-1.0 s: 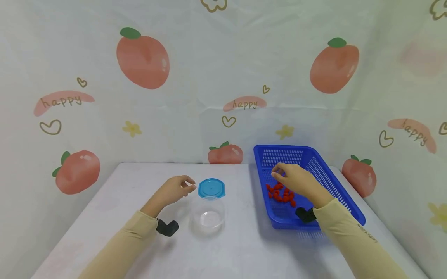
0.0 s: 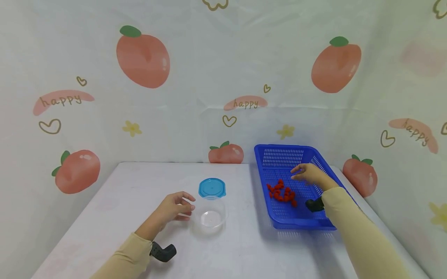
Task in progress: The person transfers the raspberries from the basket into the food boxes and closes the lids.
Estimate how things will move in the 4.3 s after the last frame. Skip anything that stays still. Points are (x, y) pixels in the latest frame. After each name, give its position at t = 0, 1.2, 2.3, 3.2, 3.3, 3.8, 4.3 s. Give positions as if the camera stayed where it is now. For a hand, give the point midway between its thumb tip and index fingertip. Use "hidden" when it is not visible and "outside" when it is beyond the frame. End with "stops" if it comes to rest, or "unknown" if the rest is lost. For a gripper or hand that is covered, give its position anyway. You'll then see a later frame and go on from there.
red raspberry: (293, 195) (293, 195) (292, 194) (292, 194) (292, 194) (290, 186) (275, 161)
right hand: (291, 178) (294, 194) (294, 197) (295, 198) (295, 198) (291, 189) (275, 162)

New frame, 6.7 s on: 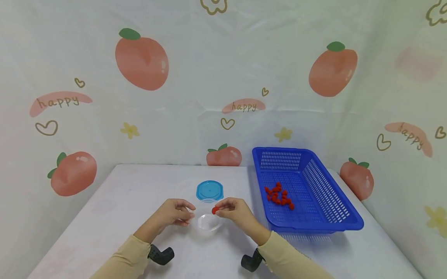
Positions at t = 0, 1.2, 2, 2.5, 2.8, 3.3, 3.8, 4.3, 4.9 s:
red raspberry: (214, 210) (216, 221) stops
right hand: (214, 211) (214, 212) (220, 206) (250, 188) (274, 174) (292, 168) (291, 185) (290, 199) (290, 203)

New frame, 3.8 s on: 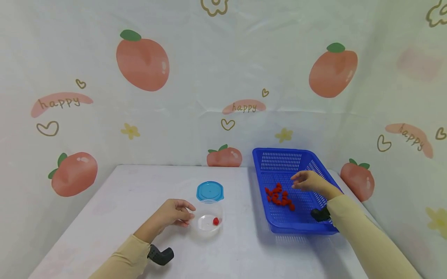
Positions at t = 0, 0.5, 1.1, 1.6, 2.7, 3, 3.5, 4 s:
red raspberry: (289, 202) (289, 202) (289, 202) (288, 202) (287, 196) (287, 190) (290, 176) (292, 162)
right hand: (292, 186) (290, 200) (291, 204) (289, 203) (287, 198) (288, 190) (292, 176) (295, 163)

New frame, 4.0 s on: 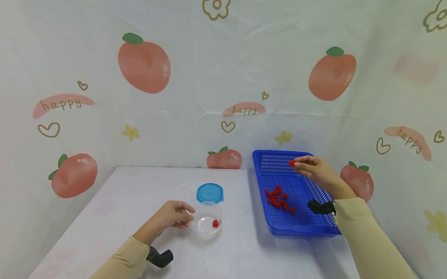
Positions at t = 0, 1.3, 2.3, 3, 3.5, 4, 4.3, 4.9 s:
red raspberry: (292, 164) (238, 194) (221, 218) (219, 218) (207, 235) stops
right hand: (295, 165) (238, 194) (220, 219) (220, 221) (221, 221) (220, 221) (221, 220) (229, 202)

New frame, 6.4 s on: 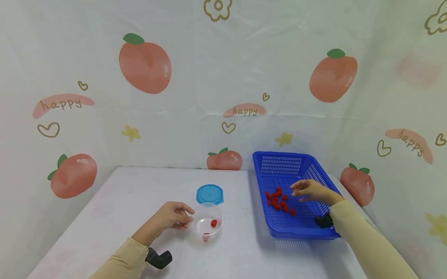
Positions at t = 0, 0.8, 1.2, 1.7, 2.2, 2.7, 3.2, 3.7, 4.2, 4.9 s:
red raspberry: (293, 212) (293, 212) (292, 212) (292, 212) (290, 209) (288, 193) (292, 173) (286, 167) (264, 175) (228, 202)
right hand: (291, 194) (291, 212) (293, 215) (293, 216) (292, 213) (288, 196) (292, 174) (285, 168) (262, 176) (226, 204)

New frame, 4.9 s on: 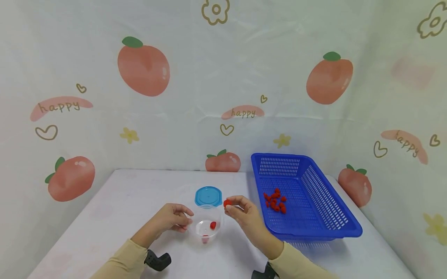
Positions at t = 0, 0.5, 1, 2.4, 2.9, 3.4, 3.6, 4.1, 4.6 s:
red raspberry: (227, 203) (220, 212) (219, 213) (218, 214) (213, 230) stops
right hand: (224, 205) (217, 214) (217, 216) (216, 217) (217, 216) (217, 216) (217, 215) (221, 217) (247, 194)

